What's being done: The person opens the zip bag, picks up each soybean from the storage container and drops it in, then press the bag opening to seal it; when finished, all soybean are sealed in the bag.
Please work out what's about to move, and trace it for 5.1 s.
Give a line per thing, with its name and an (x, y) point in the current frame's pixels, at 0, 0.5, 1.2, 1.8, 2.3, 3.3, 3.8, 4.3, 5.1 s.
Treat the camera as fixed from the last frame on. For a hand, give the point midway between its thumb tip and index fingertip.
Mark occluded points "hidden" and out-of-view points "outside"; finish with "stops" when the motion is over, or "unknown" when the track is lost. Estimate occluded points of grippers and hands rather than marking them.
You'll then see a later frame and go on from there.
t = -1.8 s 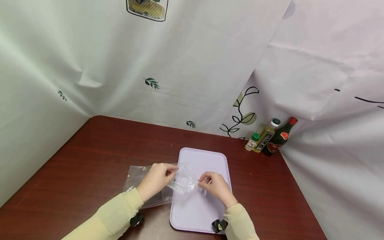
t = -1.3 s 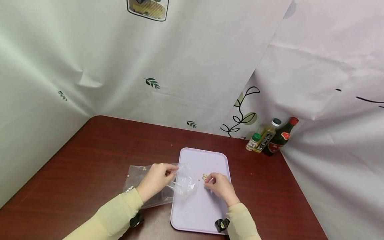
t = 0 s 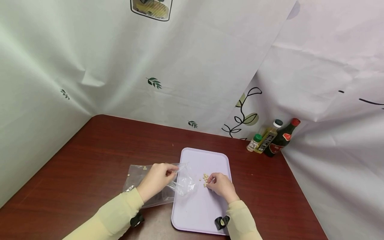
small yellow soybean: (206, 185) (207, 185) (200, 184) (196, 185) hidden hidden hidden hidden hidden
small yellow soybean: hidden hidden hidden hidden hidden (208, 188) (208, 188) (207, 188) (197, 182)
right hand: (206, 187) (206, 187) (199, 186) (195, 187) (198, 185) (207, 189) (208, 190) (207, 190) (196, 185)

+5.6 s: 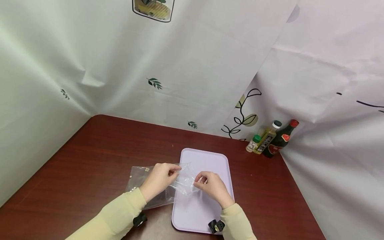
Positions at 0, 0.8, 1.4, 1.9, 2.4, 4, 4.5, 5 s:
right hand: (193, 186) (198, 183) (202, 182) (205, 184) (205, 185) unknown

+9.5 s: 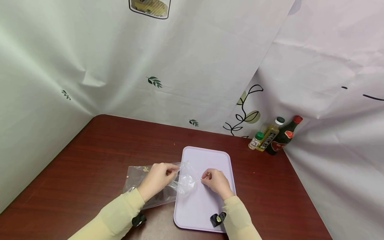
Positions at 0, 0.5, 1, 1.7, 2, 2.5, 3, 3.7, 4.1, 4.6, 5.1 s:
right hand: (201, 182) (200, 182) (199, 181) (195, 183) (194, 183) (195, 183) (201, 181) (214, 179) stops

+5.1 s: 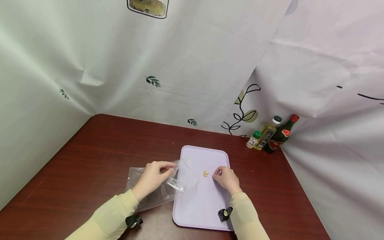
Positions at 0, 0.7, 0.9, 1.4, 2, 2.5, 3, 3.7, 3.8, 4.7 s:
small yellow soybean: (213, 176) (208, 176) (205, 176) (200, 176) (199, 177) hidden hidden hidden hidden hidden
right hand: (213, 179) (207, 180) (204, 180) (199, 179) (197, 179) (202, 178) (207, 178) stops

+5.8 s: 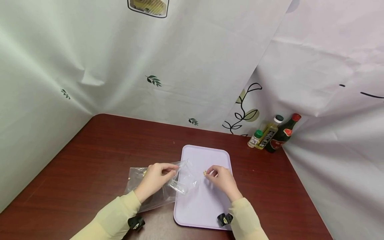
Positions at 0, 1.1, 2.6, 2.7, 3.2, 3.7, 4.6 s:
small yellow soybean: hidden hidden (207, 175) (207, 175) (207, 175) (206, 176) (197, 177)
right hand: (204, 177) (200, 180) (206, 177) (206, 177) (206, 177) (206, 178) (196, 180)

